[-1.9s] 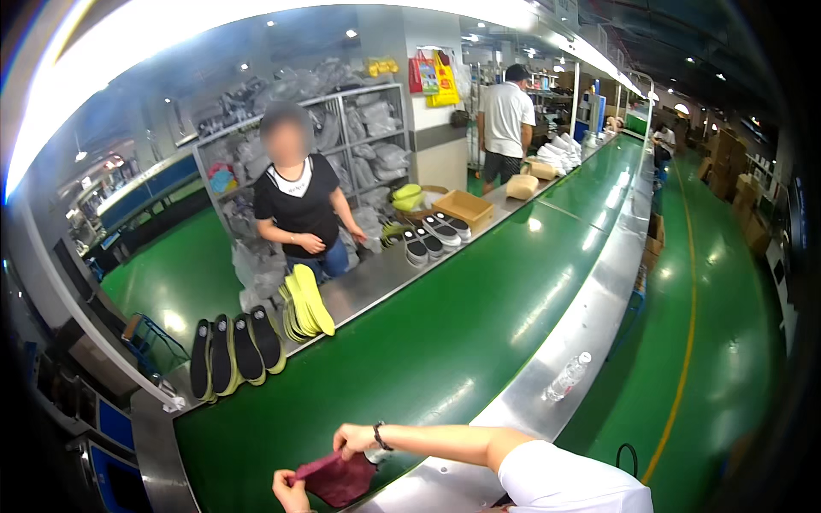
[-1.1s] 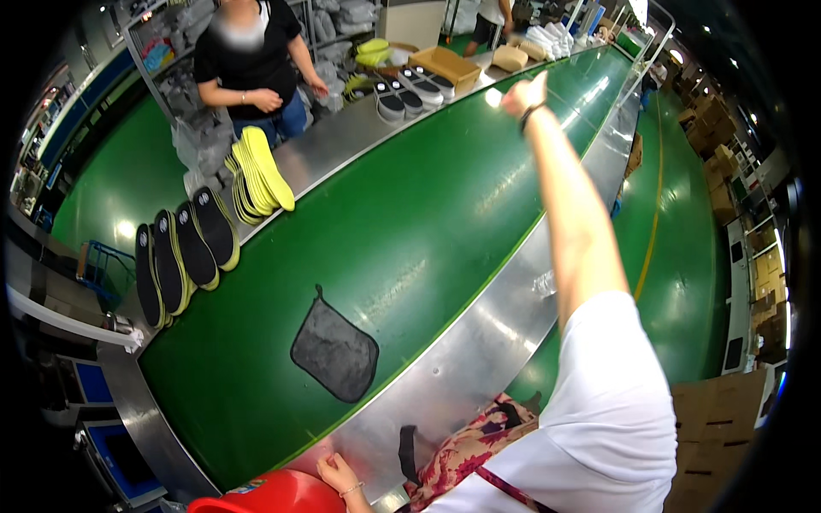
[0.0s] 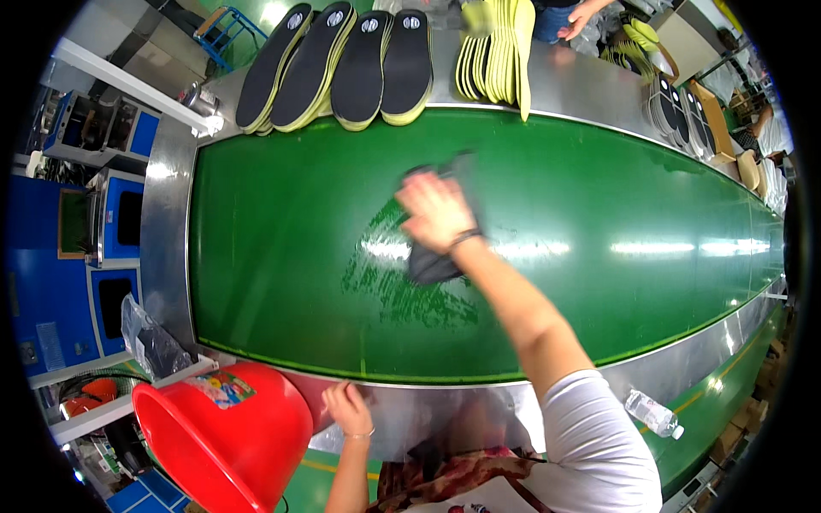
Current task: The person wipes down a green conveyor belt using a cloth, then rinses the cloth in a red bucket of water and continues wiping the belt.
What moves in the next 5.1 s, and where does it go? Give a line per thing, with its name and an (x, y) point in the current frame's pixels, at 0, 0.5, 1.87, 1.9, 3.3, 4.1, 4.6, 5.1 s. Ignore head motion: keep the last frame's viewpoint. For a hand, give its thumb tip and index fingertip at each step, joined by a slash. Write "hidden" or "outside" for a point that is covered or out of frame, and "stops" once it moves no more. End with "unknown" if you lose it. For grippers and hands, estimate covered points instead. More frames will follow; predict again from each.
dark grey and maroon cleaning cloth: (440, 221) (472, 151) (584, 279) (599, 296) (326, 145) (455, 222) (523, 303) (464, 285)
left hand: (349, 387)/(347, 383) (337, 390)/(337, 395) (335, 377)/(335, 384) (336, 377)/(335, 383) (353, 389)/(349, 395) (339, 377)/(338, 382) (331, 370)/(331, 376) (328, 362)/(326, 367)
right hand: (414, 232)/(408, 201) (424, 128)/(452, 110) (568, 260)/(591, 241) (571, 267)/(596, 253) (277, 150)/(283, 126) (405, 238)/(411, 210) (495, 323)/(490, 302) (466, 341)/(473, 314)

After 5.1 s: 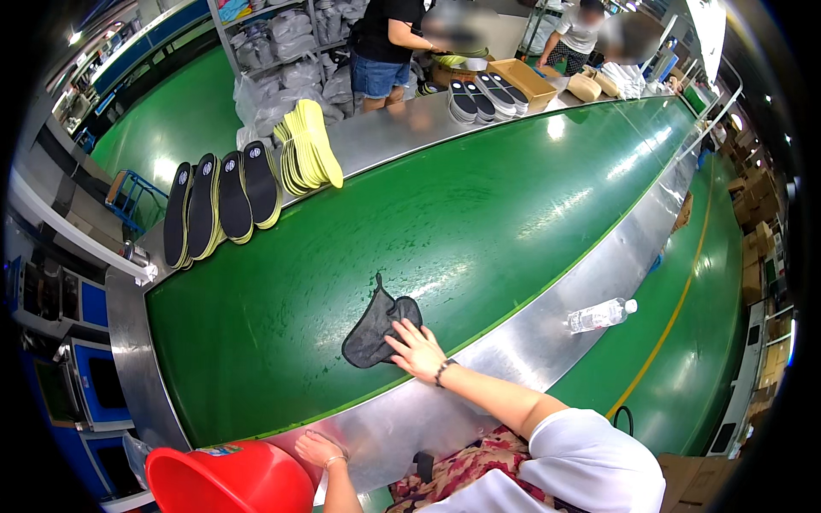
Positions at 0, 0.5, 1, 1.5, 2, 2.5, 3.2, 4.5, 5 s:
dark grey and maroon cleaning cloth: (381, 330) (388, 332) (387, 336) (397, 333) (408, 329) (393, 347) (407, 339) stops
right hand: (393, 361)/(387, 340) (388, 356)/(376, 335) (391, 362)/(375, 345) (413, 368)/(403, 347) (405, 348)/(401, 323) (388, 371)/(374, 349) (398, 367)/(384, 344) stops

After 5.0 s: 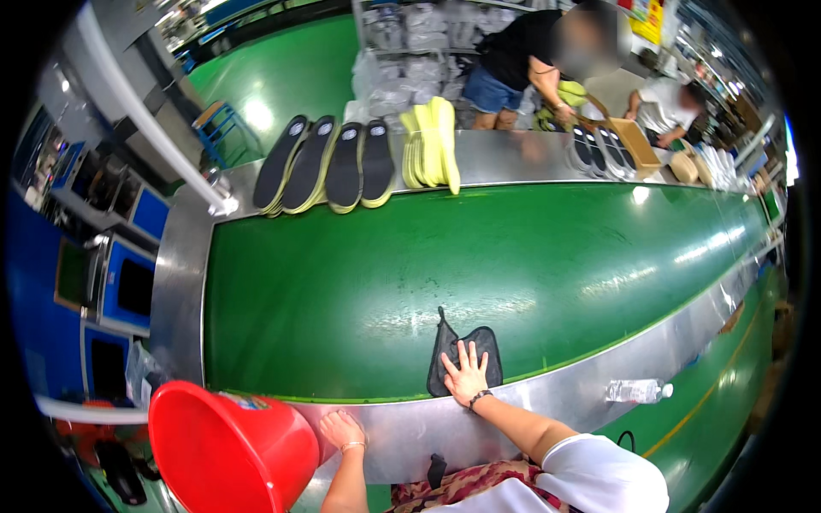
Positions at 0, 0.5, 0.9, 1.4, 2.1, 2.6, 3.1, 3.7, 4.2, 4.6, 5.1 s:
dark grey and maroon cleaning cloth: (463, 358) (462, 360) (464, 359) (466, 357) (464, 360) (465, 358) (466, 357) (472, 354) (404, 300) (389, 256) (473, 215)
left hand: (341, 413)/(339, 419) (334, 415)/(332, 421) (333, 416)/(331, 422) (332, 416)/(330, 422) (331, 416)/(329, 422) (333, 415)/(331, 422) (331, 416)/(329, 423) (335, 416)/(334, 423) (335, 425)/(335, 433) (336, 428)/(336, 437) (340, 431)/(339, 439)

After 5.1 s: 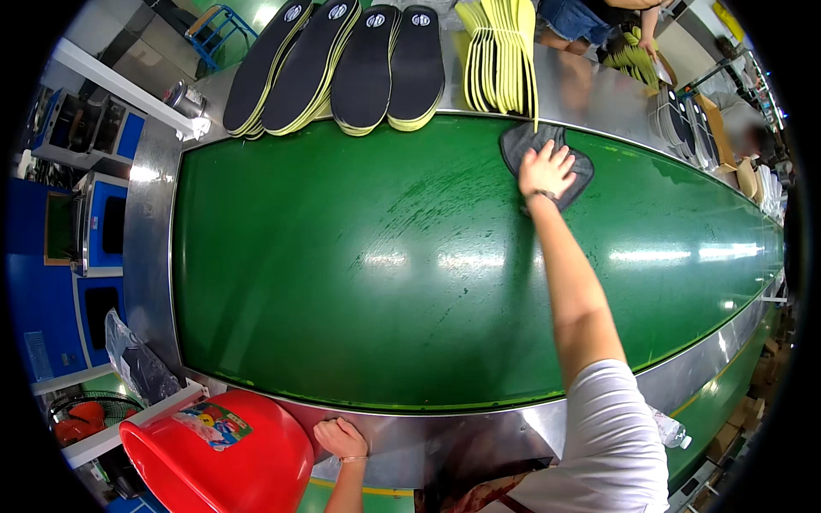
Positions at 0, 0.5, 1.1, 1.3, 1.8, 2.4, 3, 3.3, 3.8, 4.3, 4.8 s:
dark grey and maroon cleaning cloth: (546, 164) (372, 185) (356, 341) (549, 324) (321, 352) (532, 356) (520, 361) (523, 359) stops
left hand: (340, 422)/(339, 429) (339, 421)/(338, 427) (334, 411)/(333, 417) (337, 411)/(335, 416) (339, 405)/(336, 411) (341, 395)/(339, 398) (337, 401)/(335, 405) (340, 403)/(338, 407) (342, 401)/(339, 406) (348, 397)/(343, 400) (352, 401)/(347, 404)
right hand: (516, 152)/(539, 140) (364, 200)/(357, 177) (361, 360)/(346, 338) (531, 343)/(532, 316) (322, 391)/(301, 376) (502, 373)/(507, 350) (490, 384)/(492, 362) (493, 383)/(496, 359) (494, 383)/(497, 359) (500, 380)/(503, 357) (505, 378)/(510, 354)

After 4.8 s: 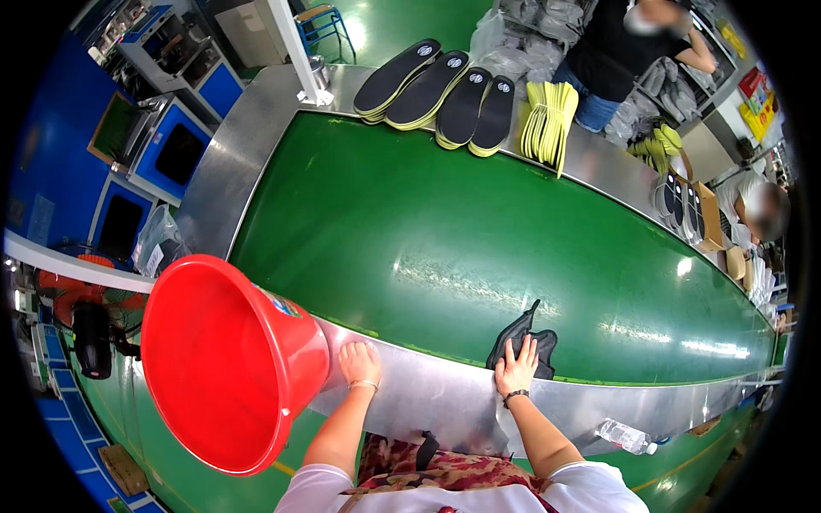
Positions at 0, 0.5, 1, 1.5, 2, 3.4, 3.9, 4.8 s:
dark grey and maroon cleaning cloth: (522, 348) (524, 351) (521, 352) (522, 351) (346, 292) (377, 149) (412, 307) (383, 194)
left hand: (370, 346)/(364, 349) (367, 345)/(362, 350) (362, 346)/(356, 351) (364, 348)/(358, 353) (362, 356)/(357, 362) (375, 360)/(370, 366) (378, 350)/(372, 355) (381, 355)/(375, 361)
right hand: (501, 363)/(509, 342) (499, 364)/(508, 345) (493, 363)/(502, 344) (496, 362)/(505, 343) (347, 307)/(336, 292) (362, 158)/(366, 140) (411, 332)/(394, 317) (371, 210)/(369, 193)

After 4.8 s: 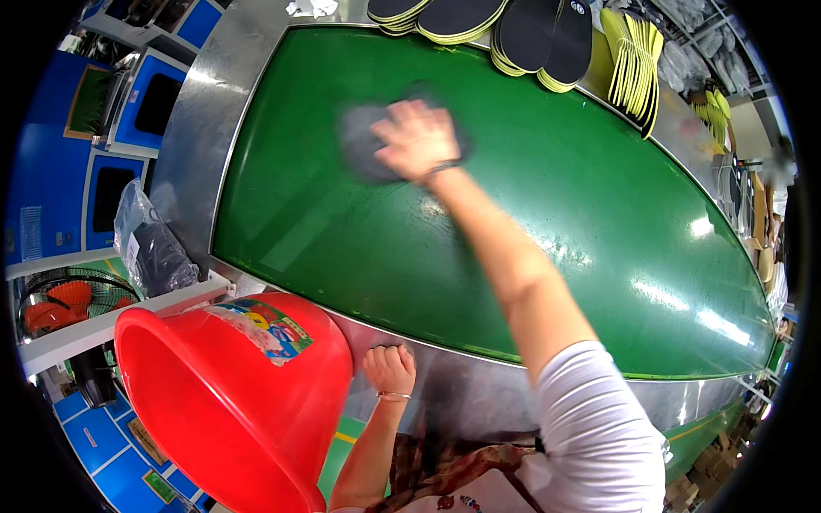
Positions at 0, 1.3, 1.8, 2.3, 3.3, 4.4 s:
dark grey and maroon cleaning cloth: (402, 137) (406, 285) (546, 318) (543, 319) (544, 317) (554, 326)
left hand: (401, 346)/(394, 353) (392, 341)/(385, 348) (388, 316)/(382, 320) (368, 310)/(362, 317) (375, 319)/(367, 323) (392, 325)/(385, 329)
right hand: (386, 159)/(383, 137) (406, 318)/(383, 300) (521, 332)/(529, 311) (514, 336)/(527, 314) (510, 334)/(524, 314) (527, 341)/(539, 321)

